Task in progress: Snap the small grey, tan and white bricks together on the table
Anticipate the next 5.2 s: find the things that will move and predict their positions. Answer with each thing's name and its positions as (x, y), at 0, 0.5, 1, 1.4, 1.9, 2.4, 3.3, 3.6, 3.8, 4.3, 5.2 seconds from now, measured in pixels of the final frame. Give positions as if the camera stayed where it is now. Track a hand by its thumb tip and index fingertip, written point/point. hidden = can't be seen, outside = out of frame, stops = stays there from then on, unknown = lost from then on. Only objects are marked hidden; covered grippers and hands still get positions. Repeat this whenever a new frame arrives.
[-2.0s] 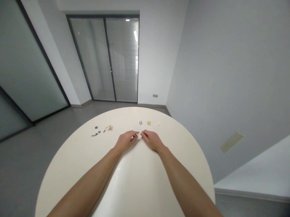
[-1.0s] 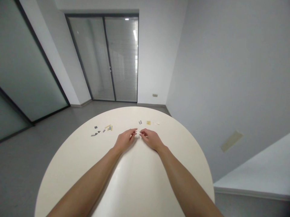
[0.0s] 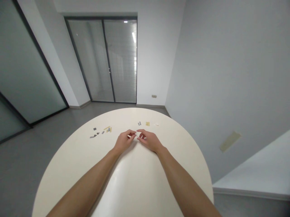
small white brick piece: (138, 134) (138, 135) (138, 135) (138, 135) (137, 134) (137, 135) (138, 137) (138, 137) (138, 136) (143, 133) (155, 126)
right hand: (139, 139)/(136, 132) (138, 140)/(138, 134) (139, 138)/(139, 134) (139, 137)/(140, 136) (139, 137)/(139, 135) (139, 139)/(139, 136) (142, 137)/(139, 135) (141, 136)/(141, 137) (142, 136)/(141, 136) (145, 134)/(144, 134) (157, 128)/(158, 126)

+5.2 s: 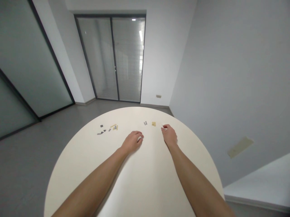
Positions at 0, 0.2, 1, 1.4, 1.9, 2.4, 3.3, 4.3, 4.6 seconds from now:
long tan brick piece: (116, 127) (116, 127) (116, 127) (116, 127) (116, 127) (116, 127) (117, 127) (145, 137) (143, 136)
left hand: (142, 138)/(144, 139) (142, 139)/(144, 139) (142, 139)/(144, 138) (142, 138)/(144, 138) (141, 138)/(144, 138) (142, 139)/(144, 138) (131, 134)/(128, 132) (141, 141)/(148, 138) (139, 137)/(141, 133)
right hand: (163, 128)/(164, 127) (164, 126)/(165, 125) (164, 125)/(164, 125) (163, 126)/(164, 124) (156, 131)/(156, 130) (154, 134)/(152, 132) (154, 134)/(152, 133) (147, 136)/(147, 136) (148, 136)/(147, 135)

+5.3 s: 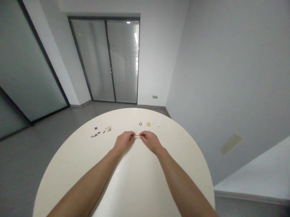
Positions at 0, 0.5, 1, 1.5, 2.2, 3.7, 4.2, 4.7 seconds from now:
right hand: (142, 137)/(140, 136) (141, 137)/(140, 136) (139, 139)/(138, 139) (138, 141)/(136, 133) (140, 140)/(137, 136) (140, 136)/(139, 135) stops

